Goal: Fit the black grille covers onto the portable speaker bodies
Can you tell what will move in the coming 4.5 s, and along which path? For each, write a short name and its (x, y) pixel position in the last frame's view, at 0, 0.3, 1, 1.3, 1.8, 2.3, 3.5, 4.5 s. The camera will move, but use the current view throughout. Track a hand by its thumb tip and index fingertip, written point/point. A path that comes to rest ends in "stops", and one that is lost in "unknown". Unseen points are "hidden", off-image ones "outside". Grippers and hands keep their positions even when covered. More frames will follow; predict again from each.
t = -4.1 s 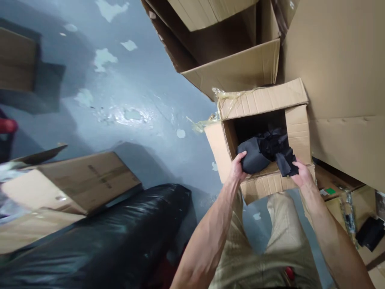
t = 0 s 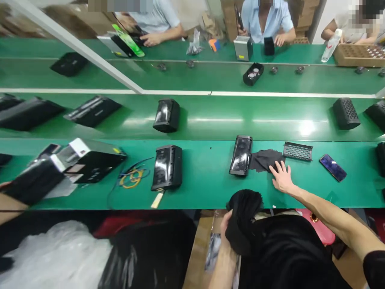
stack of black fabric sheets: hidden hidden (271, 183) (282, 180) (265, 174) (264, 176) (260, 171) (258, 162)
small bunch of black fabric sheets: (266, 160) (258, 156) (258, 156) (258, 156) (258, 156) (258, 156) (258, 156) hidden
right hand: (274, 179)/(270, 167) (267, 178)/(265, 178) (270, 181)/(273, 177) (281, 179)/(285, 173) (260, 186)/(260, 173) (266, 177)/(267, 172) (264, 178)/(264, 167) (272, 162)/(272, 164)

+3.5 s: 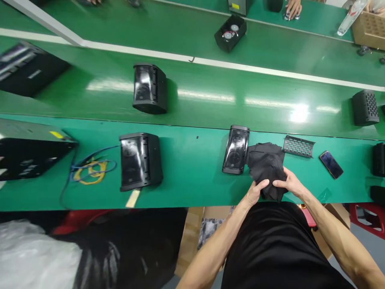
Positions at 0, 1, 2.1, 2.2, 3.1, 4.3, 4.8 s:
stack of black fabric sheets: (268, 173) (264, 161) (269, 159) stops
black grille cover: (298, 146) (298, 146) (299, 147) (296, 148) (294, 153) (259, 184) (251, 183)
right hand: (273, 183)/(272, 168) (282, 162)/(281, 164) (306, 150)/(306, 154) (306, 151)/(306, 154) (307, 151)/(304, 146) (281, 184)/(282, 185) (270, 178)/(276, 183)

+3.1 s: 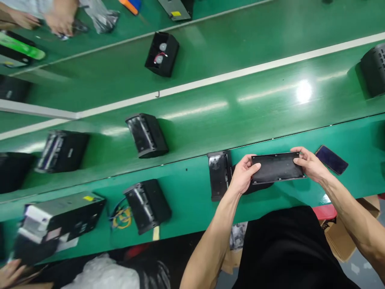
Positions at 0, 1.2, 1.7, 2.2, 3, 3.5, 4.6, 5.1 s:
stack of black fabric sheets: (256, 187) (256, 187) (256, 187) (256, 187) (256, 178) (256, 183) (253, 190) (253, 190)
black grille cover: (277, 167) (233, 226) (233, 217) (244, 209) (234, 216) (215, 218) (219, 225) (214, 215)
black portable speaker body: (220, 173) (220, 173) (220, 173) (220, 173) (220, 173) (220, 173) (235, 160) (244, 159)
left hand: (262, 164)/(256, 157) (209, 218)/(220, 201) (213, 212)/(222, 200) (227, 206)/(232, 196) (214, 213)/(220, 203) (193, 221)/(198, 212) (202, 229)/(206, 222) (195, 218)/(199, 211)
right hand: (292, 160)/(291, 152) (258, 219)/(266, 211) (251, 206)/(265, 204) (257, 198)/(269, 196) (263, 174)/(263, 165) (262, 177)/(260, 167) (249, 164)/(233, 151) (258, 178)/(261, 168)

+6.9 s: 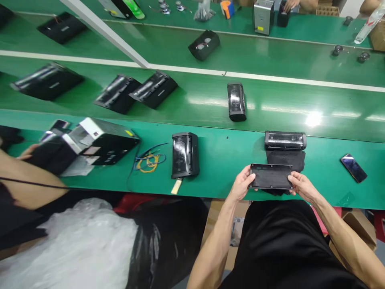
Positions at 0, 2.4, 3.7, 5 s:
black grille cover: (271, 177) (220, 160) (261, 159) (277, 153)
black portable speaker body: (236, 102) hidden (262, 167) (276, 160)
left hand: (257, 174)/(257, 165) (202, 163)/(226, 150) (246, 170)/(267, 147) (248, 162)/(247, 123)

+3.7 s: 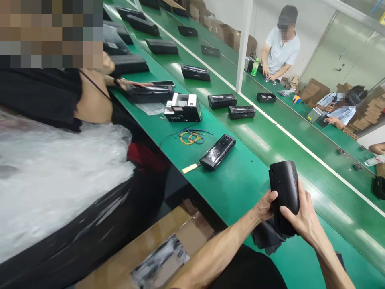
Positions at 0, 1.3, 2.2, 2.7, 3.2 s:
black grille cover: (285, 194) (302, 197) (291, 213) (294, 222) (283, 245)
black portable speaker body: (283, 201) (309, 195) (306, 210) (312, 219) (299, 240)
left hand: (276, 194)/(291, 189) (284, 188)/(291, 165) (281, 216)/(281, 189) (277, 211)/(279, 192) (271, 232)/(270, 213)
right hand: (282, 205)/(298, 180) (315, 224)/(327, 204) (297, 242)/(305, 207) (313, 248)/(315, 229) (303, 269)/(302, 252)

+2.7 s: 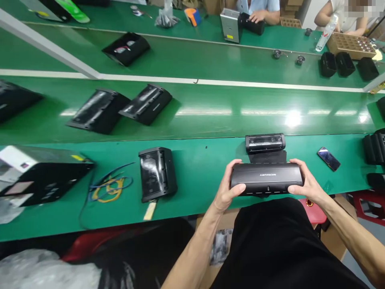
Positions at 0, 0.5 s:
black grille cover: (266, 177) (271, 193)
black portable speaker body: (266, 182) (271, 198)
left hand: (243, 186)/(239, 161) (253, 200)/(248, 179)
right hand: (288, 187)/(289, 161) (292, 197)/(290, 179)

